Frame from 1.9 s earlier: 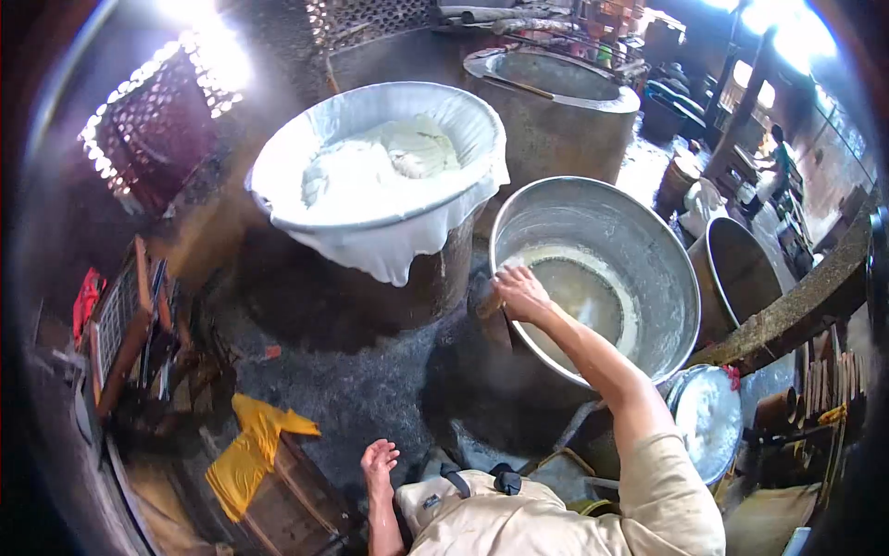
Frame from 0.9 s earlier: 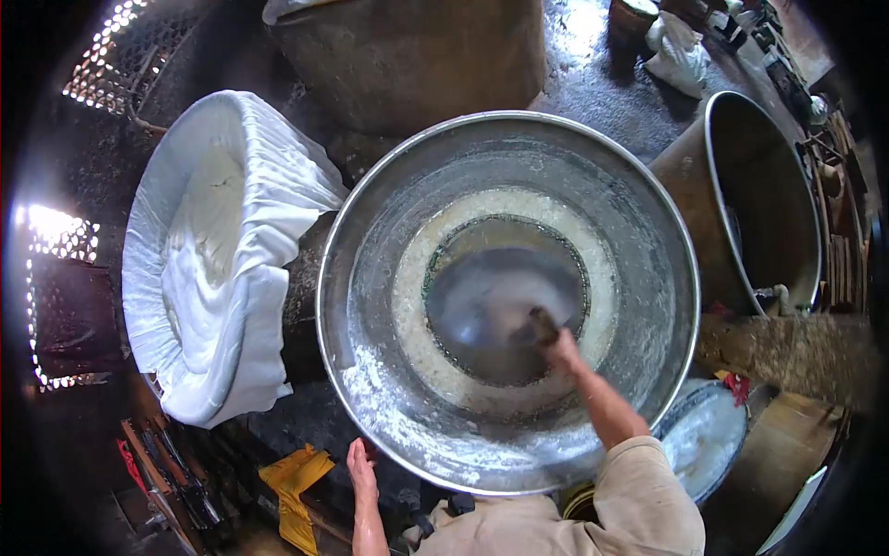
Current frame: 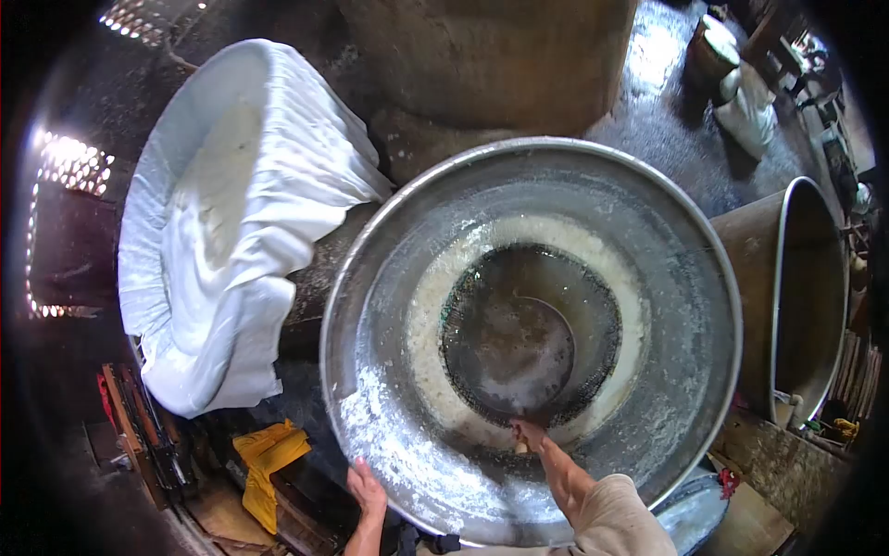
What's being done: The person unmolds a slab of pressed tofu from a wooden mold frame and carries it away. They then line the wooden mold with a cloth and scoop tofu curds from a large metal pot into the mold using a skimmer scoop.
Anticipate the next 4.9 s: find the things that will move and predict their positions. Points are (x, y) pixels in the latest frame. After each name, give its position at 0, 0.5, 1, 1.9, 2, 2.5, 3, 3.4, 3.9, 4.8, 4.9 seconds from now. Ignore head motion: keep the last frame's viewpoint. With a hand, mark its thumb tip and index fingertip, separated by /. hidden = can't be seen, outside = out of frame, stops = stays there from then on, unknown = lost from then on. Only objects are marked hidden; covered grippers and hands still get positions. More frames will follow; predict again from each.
metal scoop with wooden handle: (517, 352) (390, 459) (303, 470) (543, 341) (533, 345) (479, 403) (303, 481) (478, 382) (583, 317) (426, 427) (377, 462)
left hand: (361, 459)/(363, 458) (313, 511)/(323, 498) (264, 539)/(264, 528) (355, 469)/(353, 466) (357, 464)/(356, 464) (341, 490)/(351, 476) (275, 549)/(276, 535) (302, 515)/(305, 503) (371, 480)/(369, 476) (330, 513)/(341, 496) (311, 527)/(321, 511)
right hand: (510, 419)/(514, 421) (405, 524)/(406, 528) (368, 535)/(383, 522) (548, 396)/(551, 396) (536, 403)/(539, 405) (467, 482)/(473, 484) (363, 540)/(369, 539) (497, 452)/(504, 450) (609, 363)/(618, 358) (431, 504)/(436, 507) (400, 528)/(406, 530)

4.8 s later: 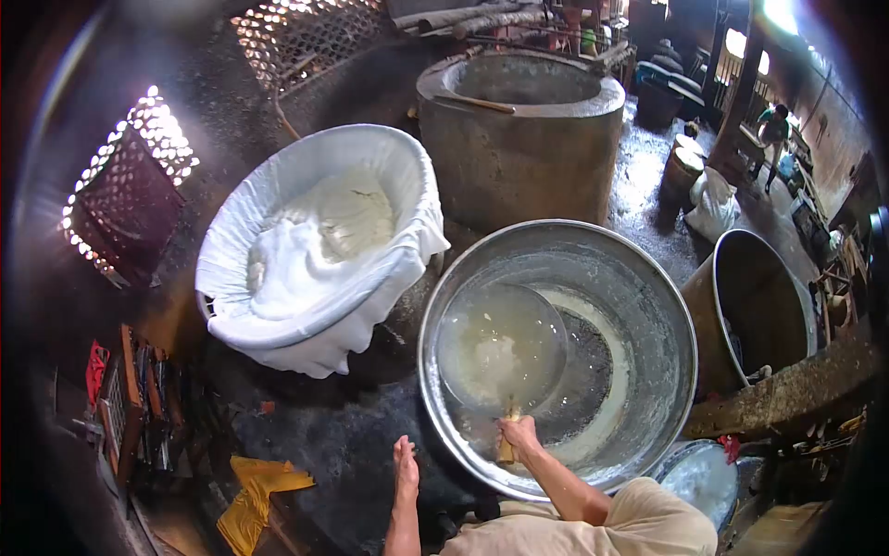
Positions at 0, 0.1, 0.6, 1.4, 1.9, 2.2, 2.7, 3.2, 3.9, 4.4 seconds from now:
metal scoop with wooden handle: (501, 349) (471, 365) (421, 388) (557, 375) (532, 332) (464, 366) (422, 385) (597, 332) (531, 332) (404, 396)
left hand: (403, 441)/(408, 438) (374, 462)/(382, 457) (314, 468)/(313, 458) (443, 428)/(439, 444) (437, 429)/(434, 433) (373, 478)/(376, 470) (338, 452)/(337, 441) (446, 432)/(448, 437) (445, 438)/(442, 443) (351, 473)/(345, 463)
right hand: (497, 422)/(501, 426) (474, 440)/(478, 442) (473, 446)/(483, 437) (563, 418)/(560, 418) (522, 390)/(526, 393) (461, 442)/(466, 443) (475, 445)/(481, 439) (616, 366)/(624, 360) (520, 387)/(522, 389) (442, 457)/(453, 448)

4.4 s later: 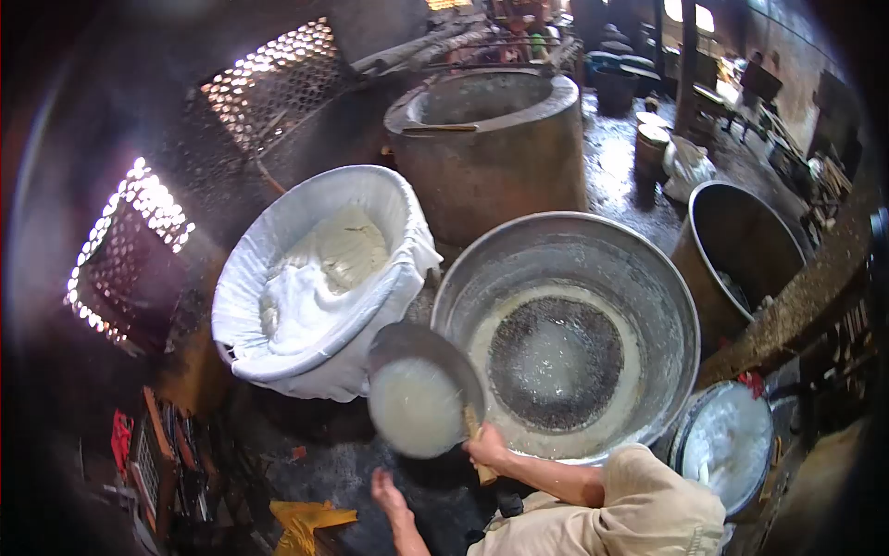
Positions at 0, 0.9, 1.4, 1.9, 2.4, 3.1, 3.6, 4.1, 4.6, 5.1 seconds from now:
metal scoop with wooden handle: (424, 389) (571, 345) (549, 321) (690, 377) (786, 417) (416, 426) (435, 454) hidden hidden hidden
yellow cloth: (306, 525) (306, 525) (306, 525) (306, 525) (306, 525) (306, 525) (306, 525) (315, 544) (324, 536) (329, 544)
left hand: (387, 475)/(380, 469) (432, 478)/(427, 479) (427, 476)/(424, 474) (426, 470)/(429, 466) (359, 498)/(366, 492) (349, 542)/(350, 536) outside (305, 554)/(310, 550) outside outside
right hand: (468, 440)/(477, 431) (601, 362)/(601, 365) (538, 373)/(541, 374) (656, 426)/(655, 429) (731, 427)/(729, 429) (460, 404)/(437, 395) (426, 429)/(427, 422) (346, 466)/(347, 457) (297, 537)/(300, 533) (302, 555)/outside

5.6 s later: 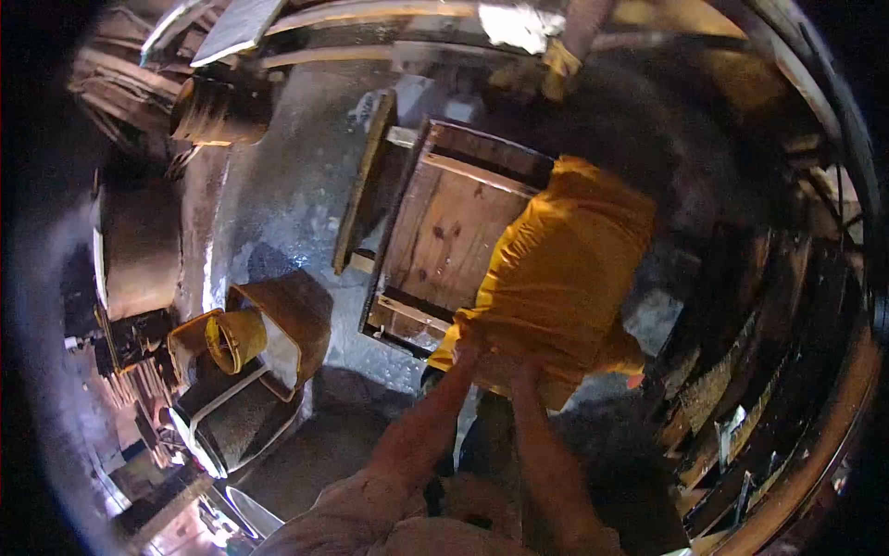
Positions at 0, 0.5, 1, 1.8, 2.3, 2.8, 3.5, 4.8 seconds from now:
yellow cloth: (558, 278) (564, 279) (566, 293) hidden hidden hidden (821, 462) (821, 462)
wooden press lid with battens: (465, 250) (465, 250) (465, 250) (465, 250) (465, 250) (465, 250) (490, 298) hidden
left hand: (494, 348)/(473, 338) (489, 354)/(479, 355) (491, 415)/(488, 414) unknown
right hand: (530, 344)/(524, 345) (528, 351)/(521, 348) (516, 416)/(509, 410) outside unknown

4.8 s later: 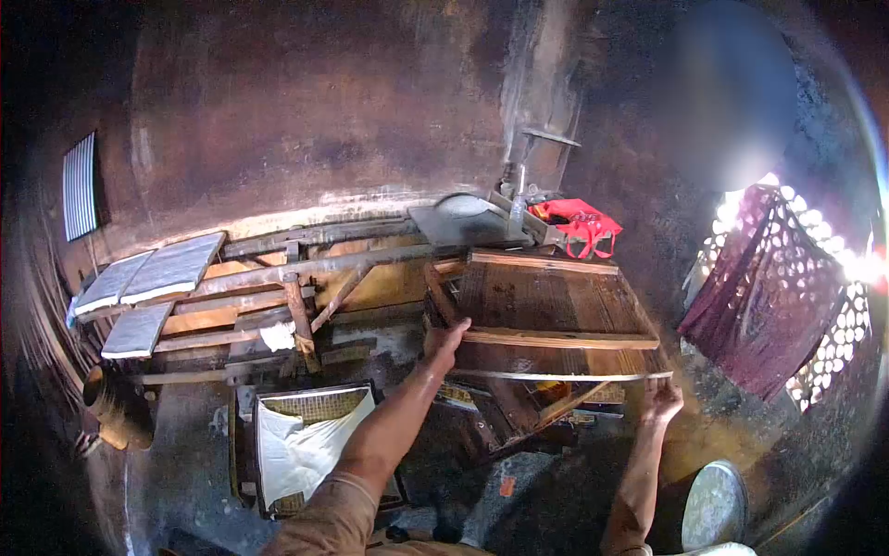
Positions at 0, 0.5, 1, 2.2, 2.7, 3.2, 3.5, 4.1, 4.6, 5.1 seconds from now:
wooden press lid with battens: (553, 314) (398, 303) (398, 303) (398, 303) (398, 303) (398, 303) (398, 303) (398, 303) (398, 303) hidden
woven bamboo mat: (317, 409) (317, 409) (317, 409) (317, 409) (317, 409) (317, 409) (316, 450) (313, 436) (428, 238) (541, 315)
white mold lining cloth: (308, 448) (309, 442) (300, 448) (280, 452) (286, 454) (254, 472) (260, 476) stops
left hand: (466, 319)/(456, 327) (310, 472)/(313, 473) (304, 491)/(293, 480) (383, 463)/(375, 457) (281, 474)/(272, 467) (244, 489)/(241, 489) (274, 489)/(259, 486) (269, 432)/(273, 434) (237, 233)/(246, 220) (402, 400)/(404, 390)
right hand: (674, 385)/(669, 367) (535, 480)/(520, 475) (314, 443)/(315, 435) (393, 430)/(397, 419) (276, 443)/(283, 427) (224, 458)/(225, 457) (304, 486)/(308, 489) (351, 472)/(345, 477) (534, 250)/(539, 232) (580, 437)/(578, 439)

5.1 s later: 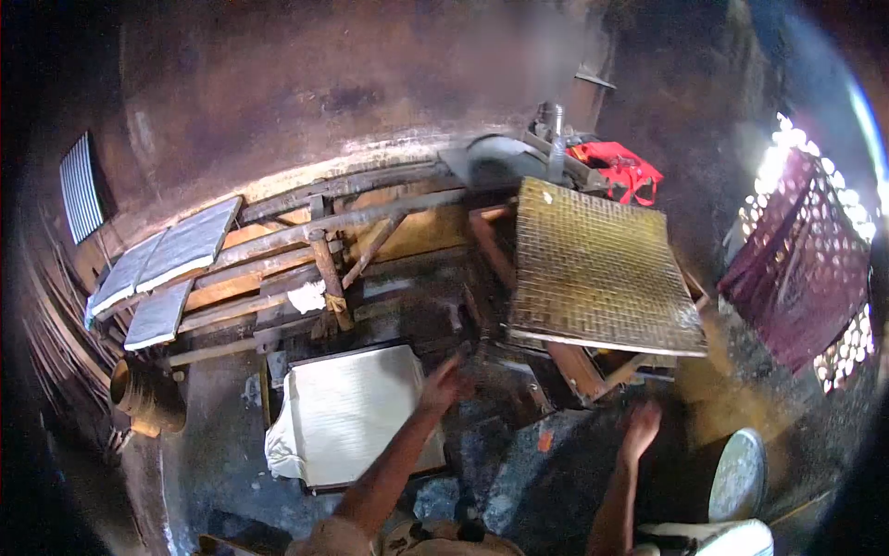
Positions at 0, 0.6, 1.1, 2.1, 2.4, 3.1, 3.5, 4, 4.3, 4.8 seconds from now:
white mold lining cloth: (354, 414) (338, 402) (339, 404) (348, 390) (347, 403) (359, 446) (365, 421) (352, 395) (354, 414) (354, 414)
left hand: (462, 372)/(462, 359) (303, 462)/(299, 447) (289, 444)/(285, 448) (297, 400)/(294, 383) (296, 435)/(293, 428) (298, 539)/(296, 533) (281, 435)/(277, 428) (252, 397)/(254, 403) (289, 448)/(291, 448) (273, 469)/(282, 469)
right hand: (644, 406)/(641, 407) (425, 441)/(425, 435) (447, 420)/(450, 415) (406, 366)/(399, 353) (416, 414)/(417, 409) (472, 496)/(477, 494) (444, 394)/(448, 390) (449, 350)/(461, 350) (448, 422)/(452, 422) (311, 424)/(315, 419)

